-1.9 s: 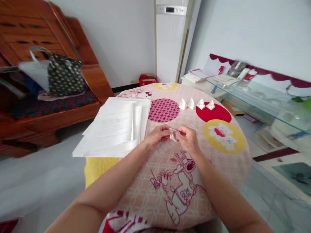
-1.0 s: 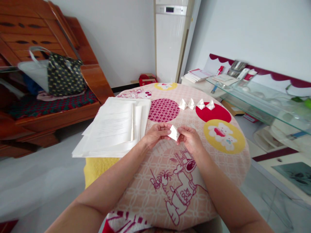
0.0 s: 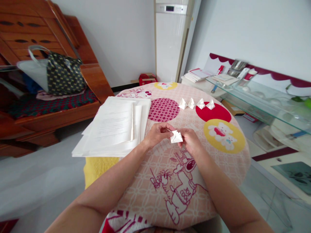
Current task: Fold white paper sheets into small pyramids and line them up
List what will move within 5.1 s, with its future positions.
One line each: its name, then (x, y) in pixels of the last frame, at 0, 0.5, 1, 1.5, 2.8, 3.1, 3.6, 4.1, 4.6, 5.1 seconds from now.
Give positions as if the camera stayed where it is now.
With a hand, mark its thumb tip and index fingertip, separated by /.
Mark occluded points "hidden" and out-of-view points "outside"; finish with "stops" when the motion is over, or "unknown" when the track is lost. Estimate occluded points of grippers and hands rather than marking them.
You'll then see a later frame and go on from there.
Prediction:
small white folded paper pyramid: (176, 137) (173, 138) (173, 138) (172, 137) (168, 137) (169, 135) (168, 136) (169, 137) (172, 139) (174, 137)
left hand: (175, 135)/(173, 131) (171, 138)/(171, 136) (167, 136)/(169, 136) (164, 137)/(169, 135) (163, 136)/(167, 132) (163, 134)/(165, 132) (162, 134)/(161, 136) (164, 134)/(165, 131) (167, 137)/(169, 137) (168, 138)/(170, 136)
right hand: (176, 129)/(176, 136) (173, 135)/(177, 140) (179, 135)/(177, 137) (181, 134)/(178, 133) (173, 138)/(172, 141) (172, 137)/(170, 141) (172, 137)/(171, 142) (173, 138)/(171, 138) (176, 139)/(171, 136) (180, 137)/(173, 134)

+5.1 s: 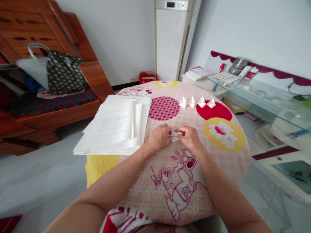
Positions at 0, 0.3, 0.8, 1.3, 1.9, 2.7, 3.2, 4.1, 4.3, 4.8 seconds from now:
small white folded paper pyramid: (174, 136) (174, 136) (175, 135) (176, 136) (173, 137) (170, 139) (170, 137) (224, 105) (224, 104) (221, 104)
right hand: (181, 136)/(173, 132) (177, 135)/(173, 132) (180, 134)/(176, 131) (182, 133)/(182, 136) (181, 128)/(183, 136) (179, 138)/(172, 137) (180, 137)/(174, 137) (226, 110)/(222, 110) (227, 108)/(224, 109) (224, 107)/(222, 108)

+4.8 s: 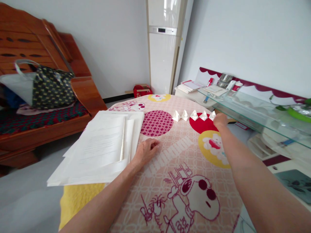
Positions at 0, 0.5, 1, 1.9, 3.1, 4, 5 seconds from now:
left hand: (158, 146)/(160, 144) (158, 145)/(160, 144) (158, 146)/(161, 144) (117, 162)/(124, 142) (118, 156)/(121, 148) (123, 156)/(122, 153) (129, 144)/(130, 146)
right hand: (217, 119)/(215, 119) (205, 124)/(202, 126) (171, 143)/(174, 149) stops

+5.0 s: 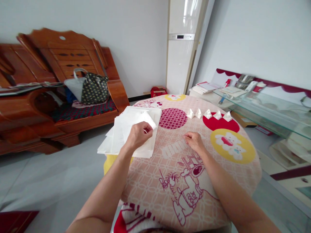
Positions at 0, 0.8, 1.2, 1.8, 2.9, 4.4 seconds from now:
white paper sheet with faint print: (135, 126) (176, 127) (175, 128) (175, 132) (176, 136) (181, 135)
left hand: (150, 131)/(151, 133) (157, 123)/(157, 122) (159, 123)/(157, 124) (158, 123)/(157, 126) (163, 129)/(163, 131) unknown
right hand: (185, 137)/(186, 141) (191, 135)/(191, 134) (190, 135)/(190, 134) (189, 135)/(189, 135) (190, 135)/(188, 136) (198, 137)/(196, 138)

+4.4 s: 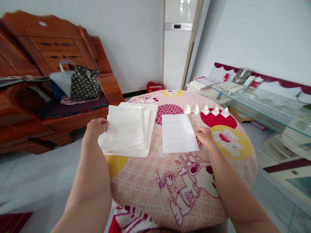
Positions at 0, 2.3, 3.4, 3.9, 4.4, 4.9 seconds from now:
white paper sheet with faint print: (178, 132) (179, 127) (180, 138) stops
right hand: (195, 134)/(194, 135) (198, 135)/(196, 131) (193, 138)/(196, 142) (193, 136)/(193, 139) (192, 136)/(190, 133) (192, 135)/(190, 133)

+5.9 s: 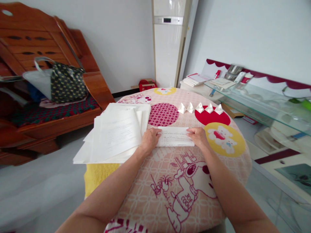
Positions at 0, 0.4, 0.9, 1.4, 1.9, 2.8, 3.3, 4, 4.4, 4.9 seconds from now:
left hand: (158, 134)/(160, 130) (158, 134)/(160, 130) (158, 134)/(160, 130) (159, 134)/(160, 130) (163, 136)/(169, 134) (172, 145)/(175, 136) (171, 145)/(175, 136) (172, 145)/(175, 135) (173, 147)/(175, 135) (164, 148)/(172, 137)
right hand: (187, 134)/(185, 131) (188, 134)/(186, 131) (188, 133)/(186, 130) (188, 133)/(187, 130) (188, 133)/(187, 130) (182, 135)/(180, 136) (177, 149)/(177, 149) (198, 148)/(198, 148) (179, 149)/(180, 149) (183, 149)/(183, 149)

